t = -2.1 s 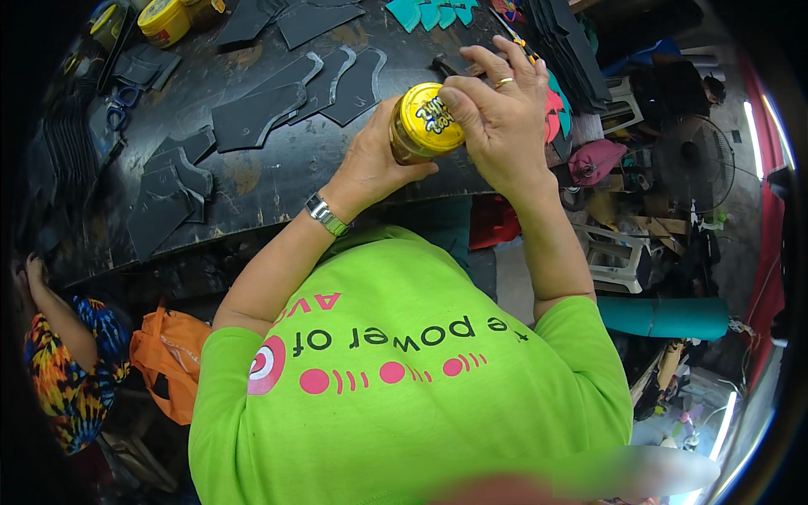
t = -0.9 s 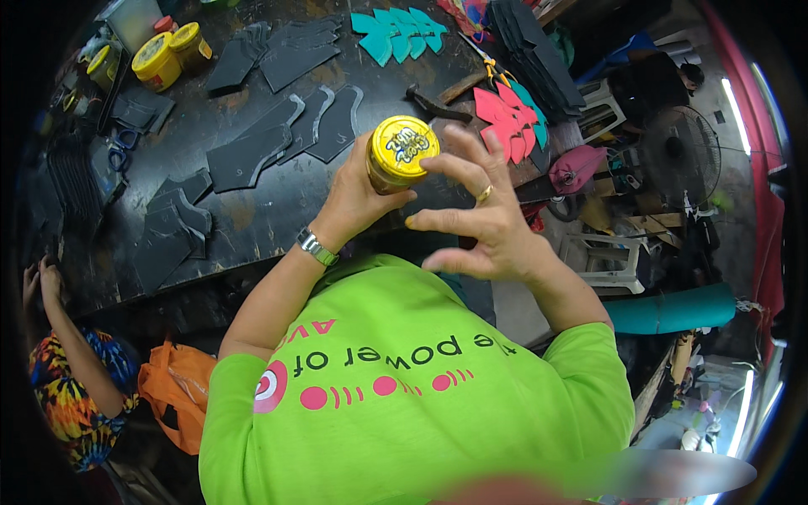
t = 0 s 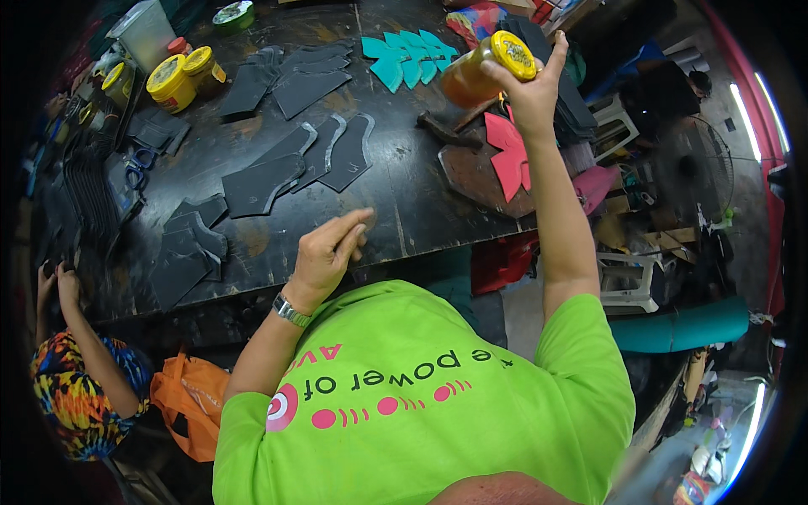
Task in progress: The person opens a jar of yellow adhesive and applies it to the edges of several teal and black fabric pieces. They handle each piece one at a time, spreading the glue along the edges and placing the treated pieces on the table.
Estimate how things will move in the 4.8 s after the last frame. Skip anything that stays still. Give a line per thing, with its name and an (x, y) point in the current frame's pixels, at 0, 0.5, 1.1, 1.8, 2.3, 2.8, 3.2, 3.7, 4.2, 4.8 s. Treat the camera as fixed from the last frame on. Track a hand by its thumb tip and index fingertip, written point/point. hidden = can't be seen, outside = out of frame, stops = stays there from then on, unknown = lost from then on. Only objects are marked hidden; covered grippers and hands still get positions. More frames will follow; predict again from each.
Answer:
black fabric panel with glued edge: (178, 273) (178, 273) (178, 273) (178, 273) (187, 268) (161, 266) (336, 221) (405, 187) (408, 186) (406, 199)
black fabric panel with glued edge: (347, 155) (347, 155) (347, 155) (347, 155) (347, 155) (347, 155) (347, 155) (350, 148) (355, 134) (327, 221)
left hand: (369, 237)/(367, 208) (377, 244)/(363, 247) (369, 231)/(370, 220) (279, 242)/(275, 227) (181, 283)/(155, 271) (151, 274)/(140, 256) (305, 240)/(289, 223) (349, 184)/(343, 162) (346, 151)/(341, 147) (301, 245)/(305, 236)
right hand: (481, 69)/(554, 35) (476, 45)/(537, 26) (352, 204)/(340, 161) (371, 195)/(361, 153) (374, 194)/(360, 154) (372, 191)/(402, 135) (342, 238)/(373, 161) (429, 207)/(414, 139) (425, 205)/(436, 151) (430, 194)/(430, 149)

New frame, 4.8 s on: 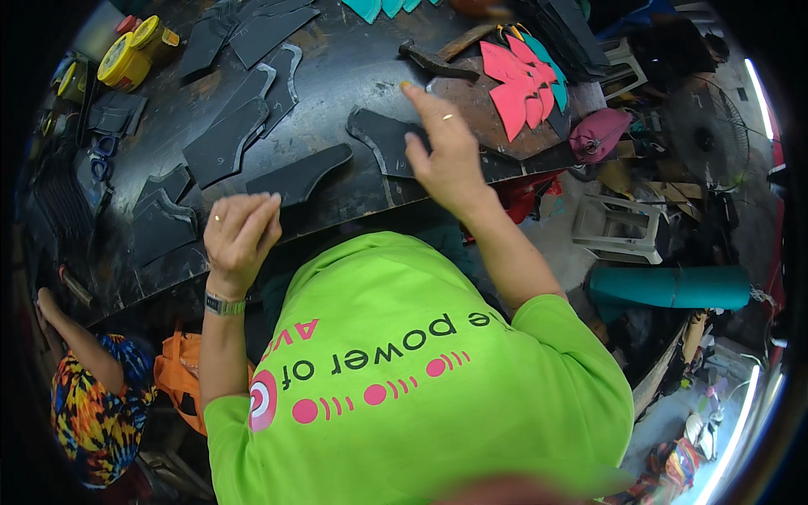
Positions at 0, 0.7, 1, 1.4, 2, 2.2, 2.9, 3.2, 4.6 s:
black fabric panel with glued edge: (390, 141) (410, 147) stops
black fabric panel with glued edge: (298, 175) (280, 175) (278, 174) (278, 172) stops
pink fabric cutout with black backing: (515, 96) (526, 72) (566, 67) (558, 82) (497, 88) stops
teal fabric cutout with black backing: (552, 72) (552, 72) (552, 72) (552, 72) (552, 72) (552, 72) (554, 71) (566, 74) (358, 134)
left hand: (272, 207)/(274, 197) (270, 218)/(269, 210) (271, 217)/(269, 208) (280, 212)/(276, 203) (352, 201)/(354, 192) (333, 206)/(333, 198) (335, 205)/(335, 197) (336, 204)/(335, 197) (335, 166)/(332, 141)
right hand: (419, 134)/(416, 81) (531, 95)/(537, 64) (583, 93)/(594, 72) (576, 104)/(586, 84) (495, 88)/(508, 64) (567, 88)/(585, 71) (555, 92)/(582, 81) (565, 95)/(588, 83) (388, 125)/(402, 64)

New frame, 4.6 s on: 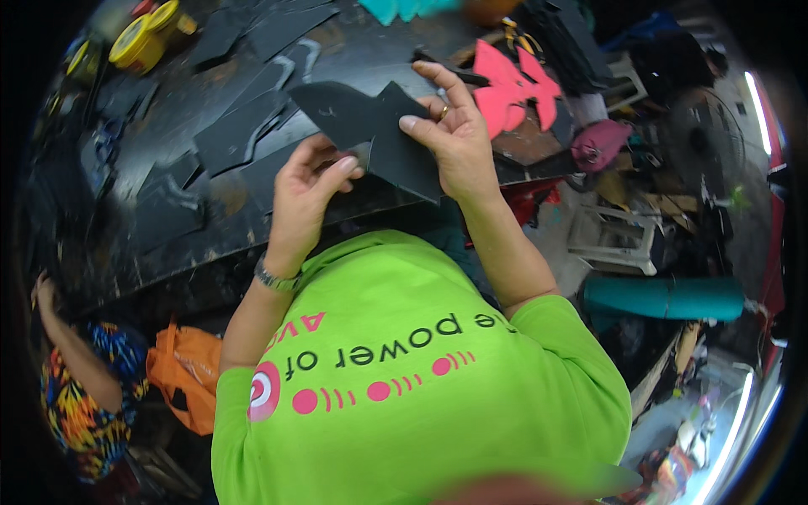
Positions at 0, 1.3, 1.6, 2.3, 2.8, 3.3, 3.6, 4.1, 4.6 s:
pink fabric cutout with black backing: (500, 91) (500, 91) (500, 91) (500, 91) (500, 91) (505, 88) (551, 94) (573, 99) (505, 99)
pink fabric cutout with black backing: hidden hidden hidden hidden hidden (495, 92) (503, 74) (438, 43) (439, 44)
pink fabric cutout with black backing: (540, 87) (571, 79) (558, 78) (540, 82) (561, 97) (544, 39) stops
teal fabric cutout with black backing: (375, 130) (398, 77) (396, 79) (387, 72) stops
left hand: (349, 161)/(345, 137) (381, 59)/(367, 38) (385, 61)/(347, 33) (456, 138)/(477, 110) (472, 146)/(490, 120) (481, 137)/(480, 123) (470, 102)/(470, 94) (413, 59)/(419, 60) (440, 91)/(441, 89)
right hand: (403, 124)/(419, 66) (580, 116)/(590, 92) (575, 118)/(586, 94) (564, 114)/(592, 102) (572, 120)/(597, 105) (518, 108)/(540, 85) (562, 109)/(591, 96) (592, 122)/(612, 104) (514, 117)/(529, 79)

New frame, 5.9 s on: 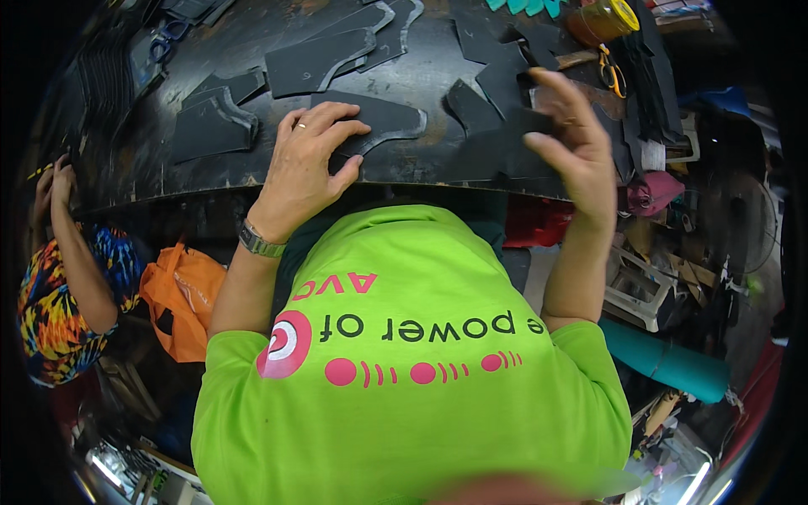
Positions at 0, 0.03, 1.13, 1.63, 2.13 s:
pink fabric cutout with black backing: (501, 149) (478, 148) (415, 153) stops
left hand: (357, 158)/(361, 127) (353, 161)/(357, 130) (378, 173)/(392, 156) stops
right hand: (545, 138)/(559, 73) (521, 139)/(529, 73) (445, 128)/(451, 85) (443, 131)/(446, 86) (434, 127)/(435, 87)

